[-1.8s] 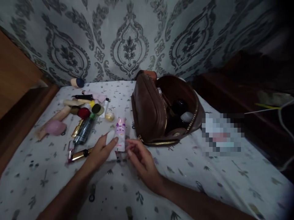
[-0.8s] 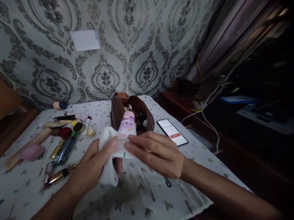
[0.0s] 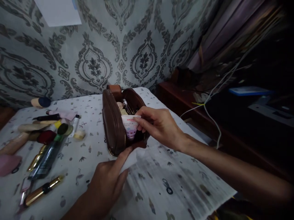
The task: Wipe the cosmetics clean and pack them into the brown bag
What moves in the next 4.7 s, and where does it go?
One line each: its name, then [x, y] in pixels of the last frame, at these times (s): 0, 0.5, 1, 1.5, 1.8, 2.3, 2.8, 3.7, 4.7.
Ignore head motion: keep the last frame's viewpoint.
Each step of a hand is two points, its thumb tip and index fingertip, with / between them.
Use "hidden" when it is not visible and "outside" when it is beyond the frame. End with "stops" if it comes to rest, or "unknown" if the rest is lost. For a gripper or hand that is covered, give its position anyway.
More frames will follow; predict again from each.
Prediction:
pink and white cosmetic tube: [131, 126] [130, 132] [129, 131] stops
white wipe: [133, 159] [132, 161] [130, 163] [129, 164] [129, 163] [124, 166] [34, 163] hidden [86, 175]
cream tube with white cap: [32, 127] [32, 127] [32, 127] [32, 127] [32, 127] [32, 127] [32, 127] [23, 123] [95, 175]
left hand: [125, 166]/[133, 147] [124, 169]/[132, 148] [125, 170]/[131, 147] [124, 171]/[131, 147] [125, 170]/[131, 147] [118, 172]/[124, 146] [25, 147]/[43, 142] [9, 130]/[8, 126] [95, 188]/[88, 167]
right hand: [134, 118]/[136, 124] [137, 126]/[135, 132] [137, 127]/[131, 128] [138, 128]/[133, 127] [137, 130]/[134, 128] [134, 122]/[132, 124] unknown

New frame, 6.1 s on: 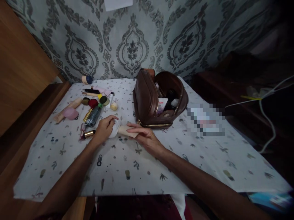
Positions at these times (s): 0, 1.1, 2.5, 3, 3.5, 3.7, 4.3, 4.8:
white wipe: [115, 128] [125, 133] [117, 131] [115, 128] [113, 125] [120, 126] [109, 126] [116, 122]
cream tube with white cap: [128, 131] [134, 133] [124, 127] [122, 130] [122, 132] [126, 132] [121, 139] [128, 136]
left hand: [114, 120]/[118, 120] [132, 136]/[131, 126] [117, 118]/[120, 120] unknown
right hand: [131, 136]/[127, 131] [131, 138]/[134, 117] [125, 143]/[121, 138] [123, 146]/[123, 145] [125, 143]/[123, 145] [126, 140]/[125, 141] [123, 148]/[119, 139] [124, 148]/[126, 129]

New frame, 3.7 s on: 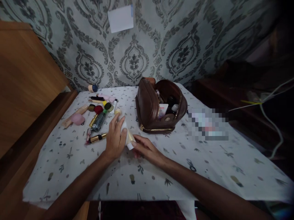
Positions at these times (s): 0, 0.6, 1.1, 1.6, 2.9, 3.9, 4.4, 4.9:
white wipe: [124, 130] [114, 130] [121, 127] [113, 128] [118, 130] [111, 127] [107, 126] [107, 126]
cream tube with white cap: [130, 136] [125, 143] [132, 140] [128, 134] [127, 138] [128, 136] [134, 143] [130, 137]
left hand: [125, 128]/[126, 117] [114, 119]/[113, 115] [128, 128]/[119, 117] [109, 119]/[114, 124] [122, 127]/[122, 130] [114, 123]/[115, 125] [135, 138]/[138, 139] [134, 138]/[139, 139]
right hand: [130, 143]/[129, 144] [128, 150]/[123, 142] [128, 151]/[130, 133] [131, 142]/[129, 132] [130, 146]/[133, 138] [132, 144]/[136, 141] [156, 121]/[154, 124] [165, 102]/[164, 106]

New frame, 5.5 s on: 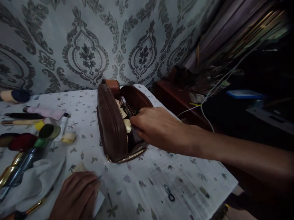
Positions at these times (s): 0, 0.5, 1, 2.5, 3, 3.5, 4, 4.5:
cream tube with white cap: [90, 186] [89, 189] [88, 188] [191, 137] [140, 137] [135, 136] [135, 139] [133, 132]
left hand: [94, 193]/[101, 184] [90, 203]/[100, 186] [86, 194]/[97, 179] [126, 163]/[130, 149] [121, 166]/[131, 151] [123, 165]/[131, 152] [122, 166]/[131, 151] [125, 168]/[132, 153]
right hand: [140, 127]/[139, 130] [139, 128]/[140, 132] [152, 149]/[139, 148] [235, 133]/[230, 150] [142, 127]/[148, 136] [137, 129]/[140, 133] [140, 135]/[143, 140] [141, 136]/[129, 127]

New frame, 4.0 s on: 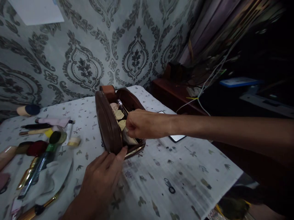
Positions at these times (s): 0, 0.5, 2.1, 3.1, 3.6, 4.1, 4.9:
right hand: [132, 132]/[135, 137] [133, 133]/[123, 126] unknown

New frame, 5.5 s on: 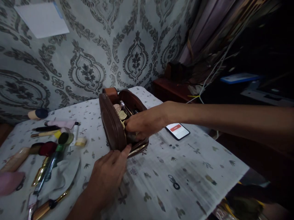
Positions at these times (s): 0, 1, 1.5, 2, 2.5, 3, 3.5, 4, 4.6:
white wipe: [62, 174] [62, 174] [62, 174] [62, 174] [66, 171] [66, 169] [67, 174] stops
small pink jar with yellow lid: [58, 134] [58, 134] [58, 134] [58, 134] [58, 134] [58, 134] [58, 134] [59, 133] [62, 157]
left hand: [124, 158]/[131, 147] [119, 166]/[127, 155] [103, 178]/[109, 168] [65, 182]/[68, 167] [68, 181]/[72, 179] [67, 184]/[73, 180] [45, 143]/[50, 134] [60, 136]/[59, 132] [53, 166]/[58, 150]

